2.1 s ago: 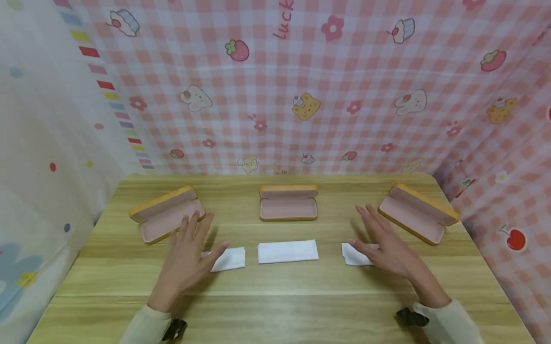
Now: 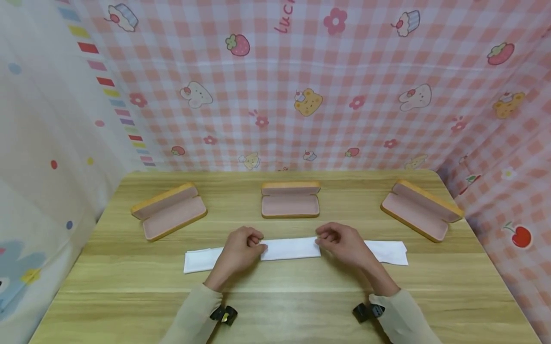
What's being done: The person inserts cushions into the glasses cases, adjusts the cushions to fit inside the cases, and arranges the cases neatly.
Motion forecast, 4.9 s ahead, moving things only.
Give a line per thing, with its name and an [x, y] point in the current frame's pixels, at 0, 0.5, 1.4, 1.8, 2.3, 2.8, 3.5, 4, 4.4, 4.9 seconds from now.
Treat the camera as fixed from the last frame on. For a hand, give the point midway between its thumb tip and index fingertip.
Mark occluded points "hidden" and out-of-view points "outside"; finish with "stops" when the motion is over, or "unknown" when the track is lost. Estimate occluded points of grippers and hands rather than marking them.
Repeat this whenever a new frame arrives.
folded white cloth: [290, 248] [291, 249] [290, 248] [291, 248] [290, 245] [288, 245] [290, 235] [291, 232] [291, 230] [292, 224]
left hand: [264, 240] [263, 241] [263, 242] [262, 243] [264, 236] [261, 240] [262, 229] [263, 229] [262, 227] [262, 220]
right hand: [314, 234] [313, 236] [314, 239] [314, 239] [314, 237] [314, 235] [313, 228] [313, 222] [316, 220] [316, 215]

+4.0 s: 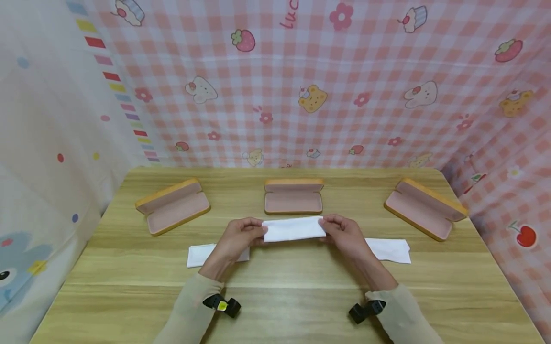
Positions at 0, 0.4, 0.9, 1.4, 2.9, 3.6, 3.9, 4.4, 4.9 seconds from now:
folded white cloth: [294, 228] [294, 227] [295, 221] [296, 214] [294, 200] stops
left hand: [266, 226] [265, 223] [265, 217] [266, 210] [268, 195] [269, 197] [270, 198] [267, 198] [261, 193]
right hand: [316, 219] [319, 217] [319, 213] [320, 207] [317, 193] [315, 195] [315, 196] [316, 198] [321, 199]

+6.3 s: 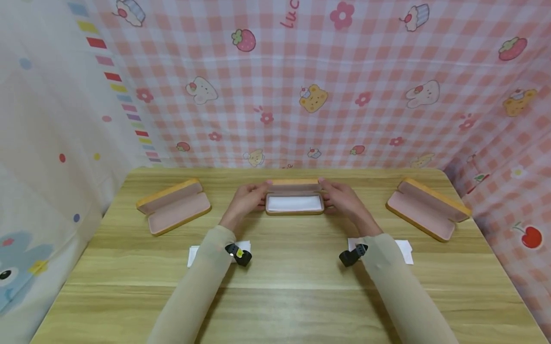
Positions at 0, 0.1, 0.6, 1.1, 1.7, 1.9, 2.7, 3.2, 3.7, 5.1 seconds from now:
left hand: [268, 185] [268, 185] [269, 186] [269, 188] [268, 191] [268, 193] [268, 201] [269, 203] [262, 200] [201, 221]
right hand: [318, 183] [319, 183] [318, 184] [317, 186] [318, 190] [318, 192] [318, 198] [318, 199] [319, 201] [270, 231]

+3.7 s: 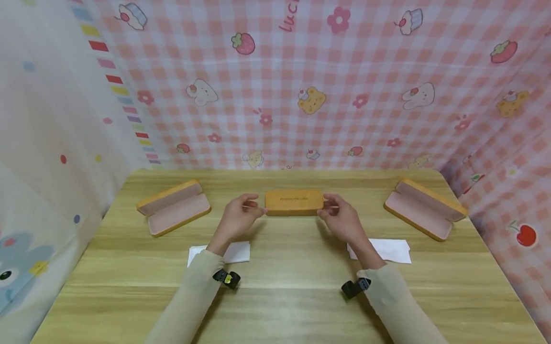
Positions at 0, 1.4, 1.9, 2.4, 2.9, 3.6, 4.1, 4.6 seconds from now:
left hand: [262, 201] [201, 221] [197, 235] [195, 245] [195, 249] [196, 252] [198, 250] [199, 248]
right hand: [318, 201] [269, 231] [256, 239] [249, 241] [249, 242] [249, 247] [253, 239] [253, 235]

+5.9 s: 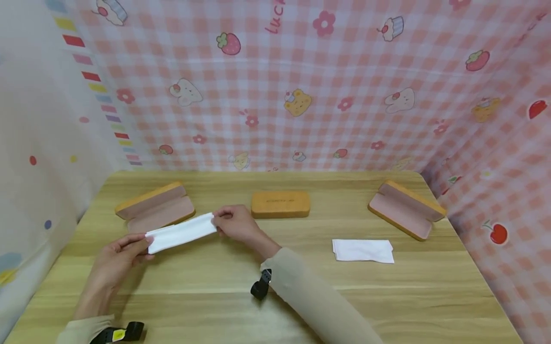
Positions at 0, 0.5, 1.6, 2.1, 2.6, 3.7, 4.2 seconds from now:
folded white cloth: [181, 233] [170, 224] [158, 217] [157, 218] [159, 218] stops
left hand: [159, 234] [150, 227] [139, 222] [136, 222] [138, 223] [123, 211] [127, 210]
right hand: [215, 218] [204, 209] [188, 199] [186, 200] [188, 200] [187, 185] [186, 184]

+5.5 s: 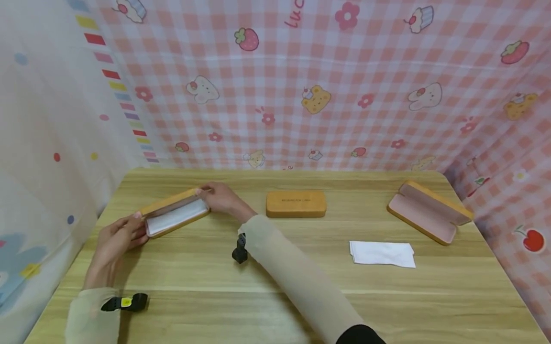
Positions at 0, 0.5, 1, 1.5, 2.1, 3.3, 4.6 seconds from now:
left hand: [146, 211] [146, 214] [152, 219] [151, 222] [153, 222] [177, 205] [250, 211]
right hand: [201, 187] [202, 190] [203, 193] [205, 199] [202, 201] [218, 207] [279, 201]

